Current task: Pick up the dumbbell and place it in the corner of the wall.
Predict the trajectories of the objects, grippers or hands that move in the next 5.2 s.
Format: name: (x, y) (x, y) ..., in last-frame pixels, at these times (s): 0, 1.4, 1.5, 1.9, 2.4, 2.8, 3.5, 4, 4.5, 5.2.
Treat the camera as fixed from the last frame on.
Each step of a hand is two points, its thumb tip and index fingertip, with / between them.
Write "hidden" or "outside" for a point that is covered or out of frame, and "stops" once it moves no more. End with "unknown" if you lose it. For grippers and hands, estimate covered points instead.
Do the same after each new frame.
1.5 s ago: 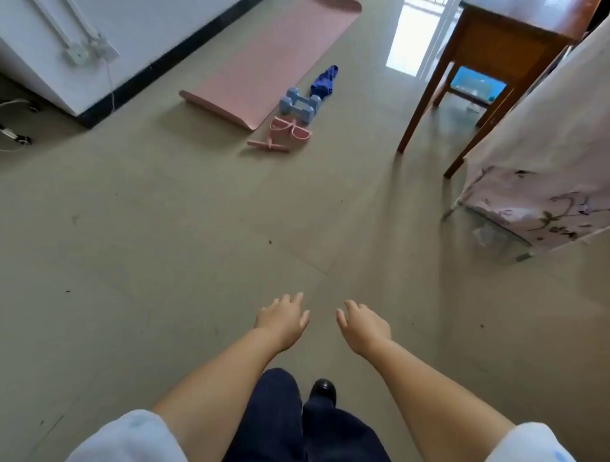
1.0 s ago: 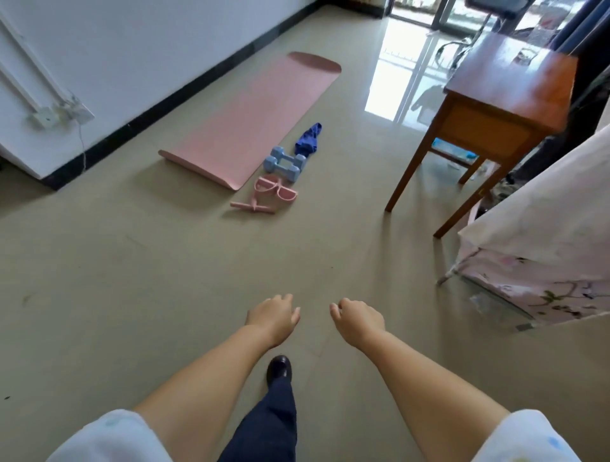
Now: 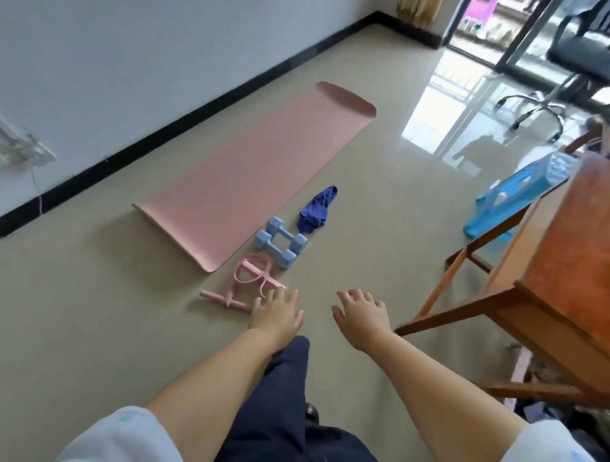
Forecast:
light blue dumbbell: (274, 250) (274, 250) (274, 250) (277, 249) (284, 217) (294, 174) (382, 127) (452, 89) (457, 41) outside
light blue dumbbell: (287, 235) (287, 235) (287, 235) (289, 233) (304, 195) (326, 150) (440, 134) (509, 100) (507, 51) (492, 7)
left hand: (301, 308)/(293, 289) (284, 231)/(275, 235) (280, 239)/(272, 243) (276, 244)/(277, 245) (282, 213)/(283, 212) (293, 169)/(294, 167) (387, 125)/(388, 123) (457, 90)/(457, 87) (462, 41)/(463, 39) outside
right hand: (334, 302)/(338, 289) (296, 216)/(295, 216) (289, 225)/(290, 222) (283, 235)/(285, 235) (296, 198)/(299, 196) (314, 152)/(319, 151) (429, 128)/(430, 128) (498, 94)/(500, 94) (499, 48)/(501, 47) (485, 6)/(486, 5)

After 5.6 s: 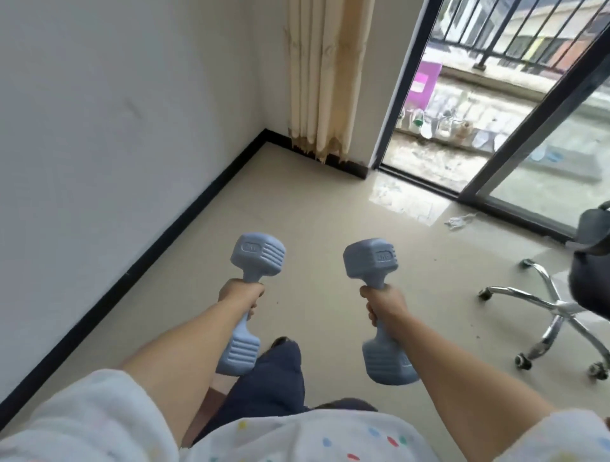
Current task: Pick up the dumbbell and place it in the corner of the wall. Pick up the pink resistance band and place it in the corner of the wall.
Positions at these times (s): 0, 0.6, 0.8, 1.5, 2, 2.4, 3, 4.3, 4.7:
light blue dumbbell: (247, 302) (291, 168) (304, 143) (318, 167) (328, 195) (334, 198) (340, 199) stops
light blue dumbbell: (381, 310) (387, 144) (392, 113) (356, 152) (347, 186) (351, 188) (350, 177) hidden hidden
left hand: (257, 295)/(256, 297) (304, 142)/(304, 145) (316, 116)/(316, 117) (329, 146)/(329, 144) (335, 182)/(334, 181) (339, 184)/(338, 184) (338, 173)/(335, 173) (295, 97)/(279, 96) (308, 172)/(290, 179)
right hand: (365, 296)/(369, 299) (377, 138)/(379, 137) (382, 108)/(384, 107) (352, 150)/(353, 149) (344, 184)/(345, 183) (347, 186)/(349, 184) (351, 175)/(356, 180) (312, 88)/(300, 82) (302, 144)/(282, 145)

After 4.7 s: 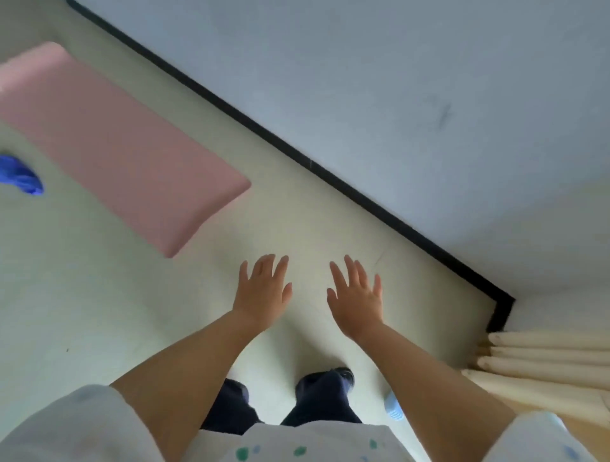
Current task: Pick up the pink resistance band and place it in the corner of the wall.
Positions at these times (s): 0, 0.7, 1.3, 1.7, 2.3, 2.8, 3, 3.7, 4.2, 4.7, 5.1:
left hand: (285, 289)/(279, 264) (4, 261)/outside outside outside outside outside outside outside outside outside outside
right hand: (330, 285)/(334, 258) (67, 239)/(73, 217) outside outside outside outside outside outside outside outside outside

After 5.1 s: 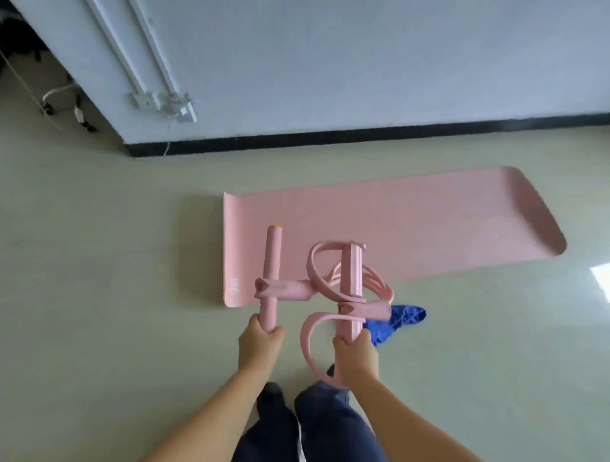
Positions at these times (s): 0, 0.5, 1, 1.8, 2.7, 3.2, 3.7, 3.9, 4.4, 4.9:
pink pedal resistance band: (326, 296) outside outside outside outside outside outside outside outside outside
left hand: (276, 331)/(274, 326) (573, 370)/(564, 362) outside outside outside outside outside outside outside outside
right hand: (342, 339)/(350, 339) outside outside outside outside outside outside outside outside outside

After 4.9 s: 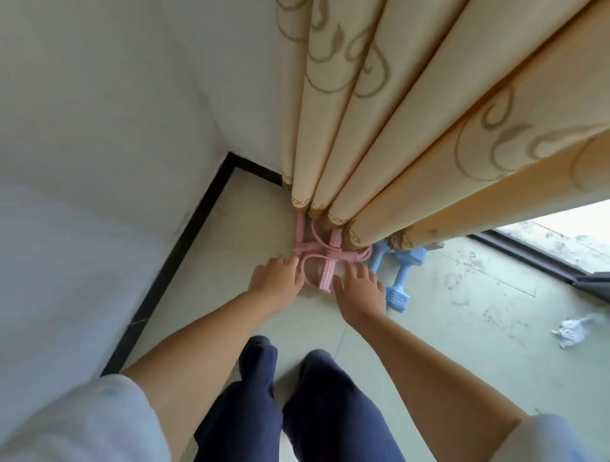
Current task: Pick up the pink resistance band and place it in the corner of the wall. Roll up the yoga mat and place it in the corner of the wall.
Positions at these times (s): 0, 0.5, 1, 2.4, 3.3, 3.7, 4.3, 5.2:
pink yoga mat: (108, 407) (108, 407) (108, 407) (108, 407) outside outside outside outside
left hand: (300, 267)/(294, 260) outside/(125, 431) unknown
right hand: (338, 273)/(347, 259) outside/(231, 370) unknown

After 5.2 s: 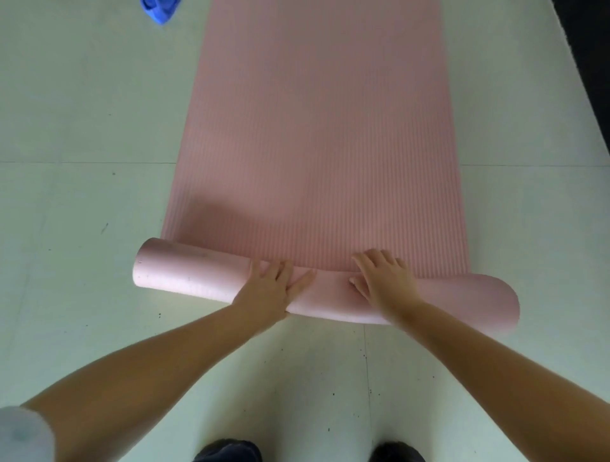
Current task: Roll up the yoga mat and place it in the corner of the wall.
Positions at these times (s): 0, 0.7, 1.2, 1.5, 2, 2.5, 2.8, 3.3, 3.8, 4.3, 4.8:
pink yoga mat: (321, 186) (315, 195) (317, 190) (319, 176) (320, 198) (317, 215) (321, 215) (318, 227) (320, 207) (321, 213) (325, 205)
left hand: (296, 306)/(314, 265) (278, 350)/(285, 315) (301, 323)/(308, 267) (294, 298)/(295, 262) (277, 340)/(290, 306) (276, 323)/(269, 275) (288, 325)/(290, 294) (278, 364)/(301, 326) (291, 337)/(284, 305) (279, 333)/(306, 299) (261, 289)/(266, 260)
right hand: (349, 275)/(355, 256) (343, 331)/(313, 325) (345, 308)/(338, 277) (362, 325)/(347, 264) (370, 333)/(348, 307) (349, 344)/(338, 290) (347, 359)/(327, 308) (357, 369)/(331, 325) (358, 386)/(327, 304) (366, 342)/(337, 294) (366, 370)/(339, 301)

